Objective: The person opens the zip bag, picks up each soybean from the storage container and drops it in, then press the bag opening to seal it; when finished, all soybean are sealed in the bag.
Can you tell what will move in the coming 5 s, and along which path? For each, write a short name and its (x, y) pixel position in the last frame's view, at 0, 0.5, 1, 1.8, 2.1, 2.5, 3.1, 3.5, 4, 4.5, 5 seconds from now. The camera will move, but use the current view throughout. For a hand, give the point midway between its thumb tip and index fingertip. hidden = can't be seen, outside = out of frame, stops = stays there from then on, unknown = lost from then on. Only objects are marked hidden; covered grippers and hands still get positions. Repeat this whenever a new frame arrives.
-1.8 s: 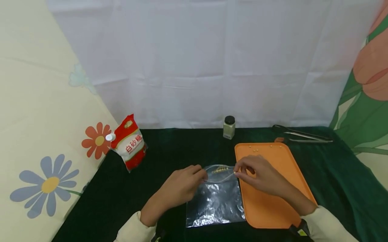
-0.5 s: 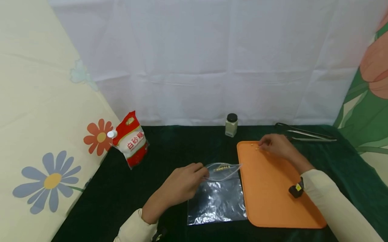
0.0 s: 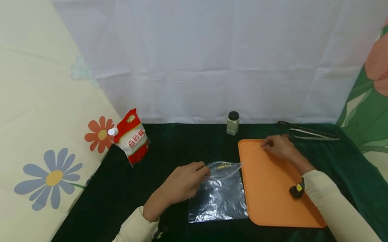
soybean: (262, 147) (261, 142) (228, 159) hidden hidden hidden hidden hidden hidden hidden hidden
soybean: (258, 148) (258, 148) (258, 148) (258, 148) (258, 148) (257, 146) (236, 152) (225, 161) hidden hidden hidden
right hand: (249, 146) (247, 142) (219, 158) (247, 132) (246, 141) (245, 146) (225, 150) (214, 159) (243, 136) (263, 139) (266, 144)

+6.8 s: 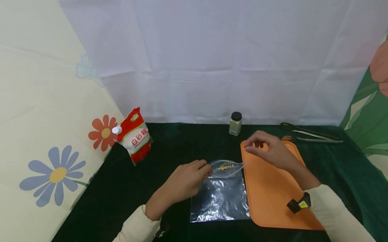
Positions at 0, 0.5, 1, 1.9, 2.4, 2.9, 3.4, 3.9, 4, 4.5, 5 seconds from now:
soybean: (245, 148) (230, 161) hidden hidden hidden hidden hidden hidden hidden hidden hidden
soybean: (285, 143) (285, 143) (285, 143) (285, 143) (285, 143) (258, 142) (232, 161) hidden hidden hidden hidden
right hand: (234, 147) (219, 160) (252, 140) (275, 146) (276, 146) (246, 143) (223, 160) (232, 144) (235, 141) (244, 142) (241, 143)

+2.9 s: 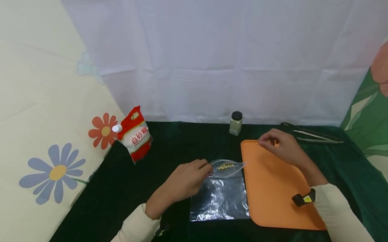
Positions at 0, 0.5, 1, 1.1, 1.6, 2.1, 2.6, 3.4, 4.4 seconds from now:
soybean: (259, 142) (233, 160) hidden hidden hidden hidden hidden hidden hidden
soybean: (256, 143) (256, 143) (256, 143) (256, 143) (256, 143) (255, 143) (255, 144) (233, 162) hidden
left hand: (197, 176) (197, 176) (197, 176) (197, 176) (197, 177) (196, 177) (196, 177) (197, 176) (196, 166)
right hand: (246, 143) (223, 159) (232, 144) (235, 140) (244, 141) (242, 143) (240, 143) (222, 161) (225, 162)

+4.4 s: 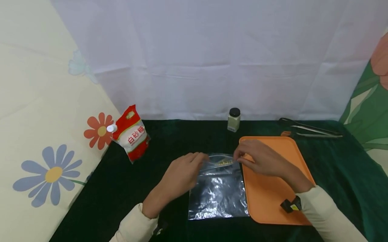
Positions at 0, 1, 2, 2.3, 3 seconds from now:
left hand: (193, 165) (186, 158) stops
right hand: (223, 160) (222, 156) (194, 159) (202, 158) (229, 156)

